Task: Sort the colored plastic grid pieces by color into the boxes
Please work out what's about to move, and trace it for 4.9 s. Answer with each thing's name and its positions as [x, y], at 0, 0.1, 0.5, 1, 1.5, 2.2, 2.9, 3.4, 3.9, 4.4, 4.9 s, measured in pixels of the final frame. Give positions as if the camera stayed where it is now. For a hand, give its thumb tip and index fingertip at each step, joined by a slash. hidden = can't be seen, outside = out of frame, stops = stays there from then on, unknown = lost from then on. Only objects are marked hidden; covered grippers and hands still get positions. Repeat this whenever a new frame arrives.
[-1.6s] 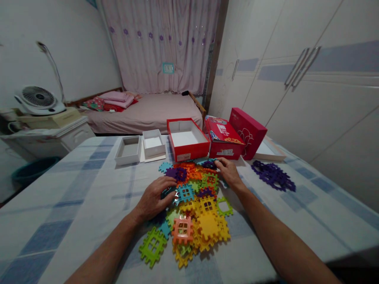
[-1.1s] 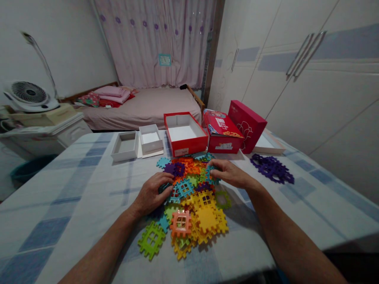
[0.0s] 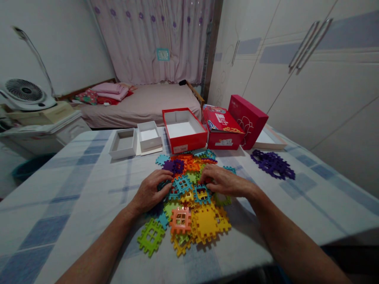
purple grid piece: hidden hidden hidden [226, 152] [218, 159] [254, 156] hidden hidden hidden hidden hidden
purple solid grid piece: [174, 166] [174, 166] [174, 166] [174, 166] [174, 166] [174, 166] [170, 165] [176, 153] [256, 153] hidden hidden
purple solid grid piece: [156, 209] [156, 209] [156, 209] [156, 209] [156, 209] [156, 209] [156, 209] [156, 209] [156, 209] [156, 209] [150, 203]
left hand: [171, 184]/[174, 182] [171, 184]/[174, 182] [171, 184]/[174, 181] [171, 184]/[174, 181] [171, 184]/[174, 181] [169, 182]/[172, 179] [163, 176]/[166, 170] [163, 174]/[166, 167] [161, 171]/[161, 169] [153, 167]/[156, 166] [154, 167]/[156, 166]
right hand: [210, 185]/[203, 185] [214, 187]/[200, 183] [210, 190]/[200, 186] [229, 153]/[223, 146] [225, 162]/[215, 157] [257, 147]/[257, 141] [172, 170]/[176, 161] [179, 155]/[178, 148] [256, 154]/[254, 148] [187, 191]/[179, 184] [156, 207]/[145, 194]

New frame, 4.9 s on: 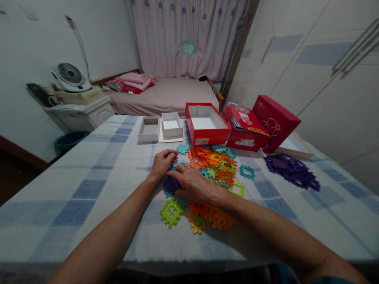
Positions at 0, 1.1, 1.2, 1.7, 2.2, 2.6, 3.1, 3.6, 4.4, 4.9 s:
teal square frame piece: [247, 172] [246, 171] [246, 170] [229, 151] [244, 151] [248, 155] stops
right hand: [176, 189]/[168, 176] [246, 177]/[242, 165] [246, 176]/[241, 164] [225, 155]/[227, 147] [241, 152]/[246, 145] [229, 152]/[226, 151] [227, 154]/[222, 154] [216, 151]/[218, 148] [224, 149]/[223, 146] [208, 150]/[208, 151]

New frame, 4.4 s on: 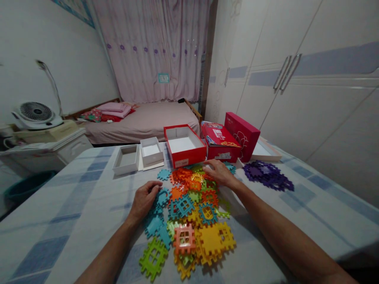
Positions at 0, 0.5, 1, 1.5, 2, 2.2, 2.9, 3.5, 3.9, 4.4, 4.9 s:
teal arch frame piece: [208, 213] [208, 213] [208, 213] [208, 213] [208, 213] [208, 213] [209, 212] [216, 203] [232, 161] [226, 164] [227, 163]
teal window grid piece: [185, 206] [185, 206] [185, 206] [185, 206] [185, 206] [185, 207] [208, 211] [219, 200] [234, 159] [227, 162] [228, 163]
right hand: [204, 167]/[203, 163] [189, 171]/[189, 171] [192, 176]/[190, 173] [211, 167]/[209, 165] [198, 190]/[193, 185] [187, 216]/[176, 201] [210, 224]/[206, 205] [216, 200]/[216, 193] [232, 158]/[233, 154] [228, 160]/[227, 152] [224, 165]/[229, 158]

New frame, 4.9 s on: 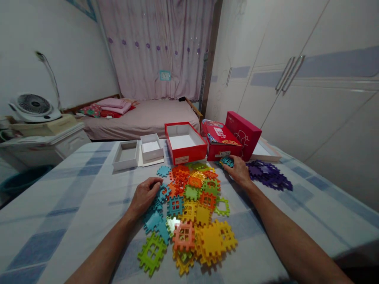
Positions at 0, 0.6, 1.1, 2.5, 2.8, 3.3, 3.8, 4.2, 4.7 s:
bunch of teal grid pieces: [175, 206] [175, 206] [175, 206] [175, 206] [172, 204] [157, 199] [160, 201] [162, 199] [155, 209]
left hand: [161, 183]/[163, 182] [163, 184]/[162, 182] [163, 184]/[163, 183] [157, 182]/[160, 179] [154, 180]/[157, 175] [148, 178]/[150, 172] [148, 178]/[151, 173] [146, 178]/[149, 172] [144, 178]/[147, 172]
right hand: [224, 164]/[228, 157] [231, 162]/[235, 156] [229, 162]/[232, 157] [175, 216]/[171, 201] [176, 208]/[172, 198] [159, 204]/[161, 202] [164, 202]/[157, 190] [157, 197]/[158, 196] [154, 218]/[152, 193]

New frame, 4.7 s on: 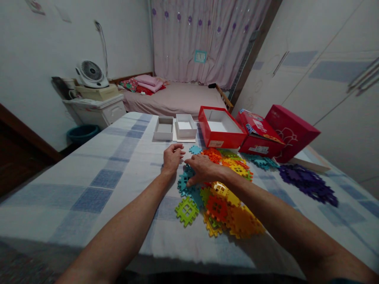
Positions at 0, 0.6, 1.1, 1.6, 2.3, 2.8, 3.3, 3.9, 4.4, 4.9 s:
bunch of teal grid pieces: [187, 179] [193, 151] [189, 151] [216, 146] [265, 169] stops
light blue solid grid piece: [195, 150] [195, 150] [195, 150] [195, 150] [195, 150] [186, 152] [190, 167] [181, 174] [180, 166] [180, 166]
light blue solid grid piece: [186, 187] [186, 187] [186, 187] [186, 187] [186, 187] [186, 187] [186, 187] [188, 177] [187, 180] [180, 181]
light blue solid grid piece: [196, 197] [196, 197] [196, 197] [196, 197] [196, 197] [196, 197] [196, 197] [196, 197] [195, 191] [195, 188]
left hand: [181, 150]/[183, 146] [180, 149]/[182, 146] [182, 149]/[182, 145] [178, 145]/[180, 145] [181, 146]/[184, 147] [171, 143]/[177, 143] stops
right hand: [187, 185]/[186, 166] [190, 152]/[192, 146] [184, 156]/[188, 148] [210, 147]/[213, 142] [269, 155]/[266, 152] [186, 158]/[183, 146] [192, 176]/[179, 164] [193, 185]/[181, 173] [194, 185]/[184, 174] [189, 186]/[187, 173]

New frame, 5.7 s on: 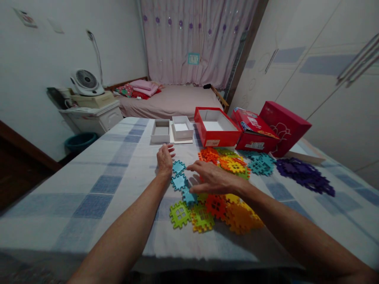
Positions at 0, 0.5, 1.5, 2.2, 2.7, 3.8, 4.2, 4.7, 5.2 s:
light blue solid grid piece: [178, 167] [178, 167] [178, 167] [178, 167] [177, 167] [260, 152] [261, 155] [258, 157] [257, 159]
light blue solid grid piece: [179, 181] [179, 181] [179, 181] [175, 182] [179, 169] [262, 153] [262, 156] [260, 158] [259, 160]
light blue solid grid piece: [189, 196] [185, 182] [202, 163] hidden hidden hidden hidden hidden hidden
green window grid piece: [180, 214] [180, 214] [180, 214] [180, 214] [180, 214] [180, 214] [180, 214] [180, 214] [189, 212]
lime green grid piece: [201, 218] [185, 206] [191, 172] stops
left hand: [164, 144]/[173, 145] [163, 144]/[172, 145] [165, 143]/[173, 145] [162, 142]/[171, 145] [159, 141]/[169, 144] [165, 144]/[172, 145] [168, 144]/[174, 147] [192, 160]/[190, 158] [181, 220]/[186, 200]
right hand: [191, 191]/[187, 175] [185, 187]/[181, 176] [205, 162]/[208, 165] [178, 189]/[178, 179] [176, 171]/[180, 170] [262, 150]/[264, 142] [261, 154]/[265, 146] stops

